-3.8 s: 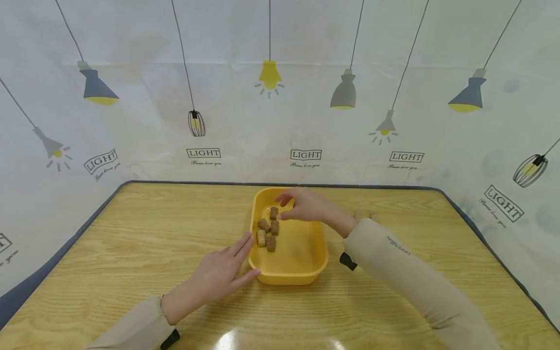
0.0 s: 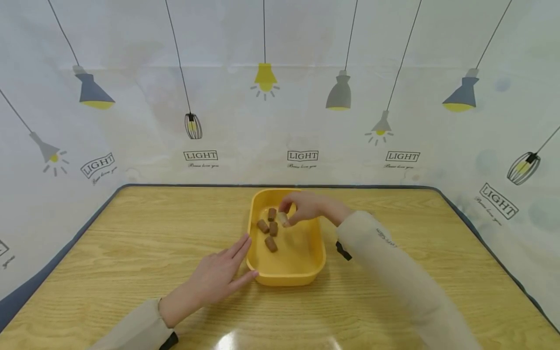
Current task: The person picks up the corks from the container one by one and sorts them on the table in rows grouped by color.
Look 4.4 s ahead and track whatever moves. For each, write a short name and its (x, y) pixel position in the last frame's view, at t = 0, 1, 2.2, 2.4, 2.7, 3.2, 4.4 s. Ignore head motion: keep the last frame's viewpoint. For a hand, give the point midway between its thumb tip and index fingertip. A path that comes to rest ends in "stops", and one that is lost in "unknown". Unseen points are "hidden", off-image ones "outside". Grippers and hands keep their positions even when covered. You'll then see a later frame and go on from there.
light tan cork: (283, 219) (338, 208) (389, 216) (390, 216) (390, 218) (388, 220) (383, 219)
right hand: (284, 217) (336, 206) (384, 212) stops

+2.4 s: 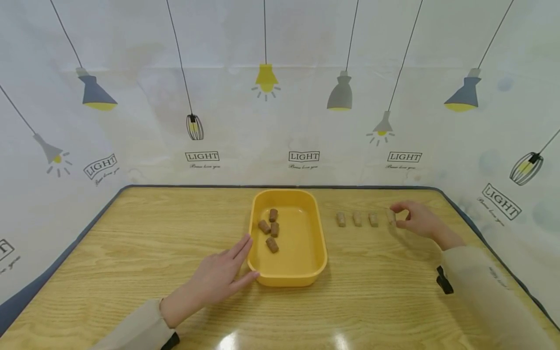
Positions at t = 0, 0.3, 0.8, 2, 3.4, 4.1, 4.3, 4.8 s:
right hand: (387, 214) (387, 214) (386, 214) (385, 213) (376, 204) (333, 184) (314, 183) (281, 188)

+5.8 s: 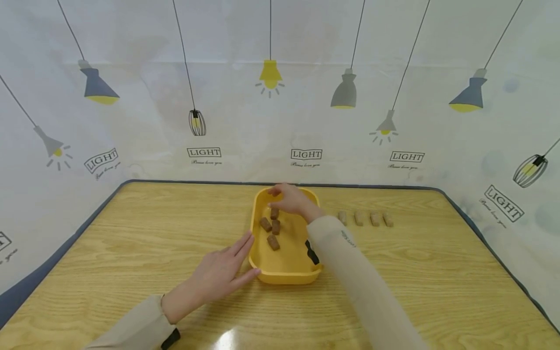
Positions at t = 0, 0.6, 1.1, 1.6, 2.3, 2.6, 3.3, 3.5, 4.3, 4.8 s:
dark brown cork: (274, 213) (275, 212) (275, 211) (276, 208) (277, 205) (281, 194) (297, 197) (306, 204) (340, 224) (350, 236)
right hand: (270, 198) (274, 206) (273, 210) (272, 212) (276, 209) (279, 195) (295, 197) (304, 203) (337, 222) (346, 233)

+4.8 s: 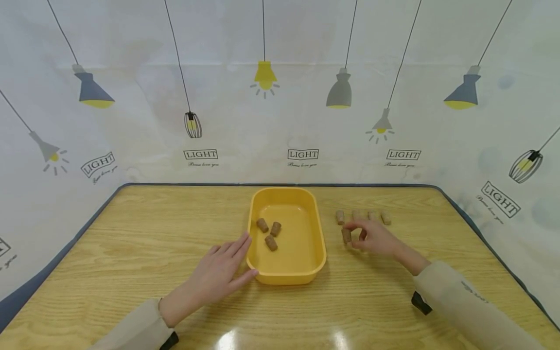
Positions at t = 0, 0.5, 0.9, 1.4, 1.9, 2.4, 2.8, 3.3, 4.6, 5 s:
dark brown cork: (262, 225) (262, 225) (262, 225) (262, 225) (262, 225) (262, 225) (262, 225) (262, 225) (267, 202) (290, 204)
right hand: (343, 233) (343, 236) (343, 237) (332, 216) (292, 196) (268, 196) (264, 207) (264, 219) (268, 201) (289, 202)

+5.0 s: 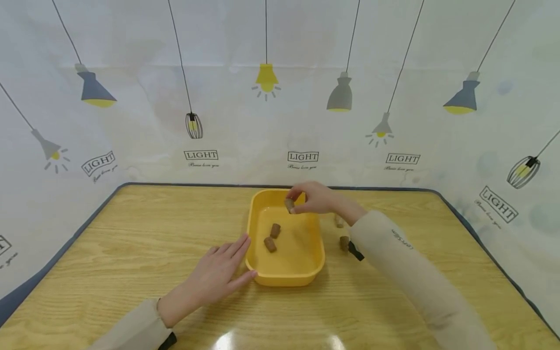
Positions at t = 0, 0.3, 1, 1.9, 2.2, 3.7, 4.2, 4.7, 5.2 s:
dark brown cork: (290, 205) (314, 208) (343, 223) (360, 242) (361, 244) hidden (362, 244) stops
right hand: (289, 204) (311, 207) (341, 221) (357, 238) (357, 239) (284, 197) (274, 211) (273, 221) (274, 225)

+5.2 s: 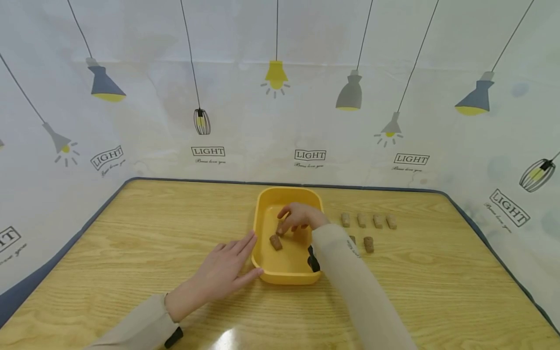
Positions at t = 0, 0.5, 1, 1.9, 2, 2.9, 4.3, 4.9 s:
dark brown cork: (281, 228) (280, 228) (284, 213) (306, 207) (310, 208) (351, 224) (386, 243) (386, 244)
right hand: (280, 223) (279, 225) (283, 212) (305, 206) (308, 207) (347, 222) (381, 239) (380, 238)

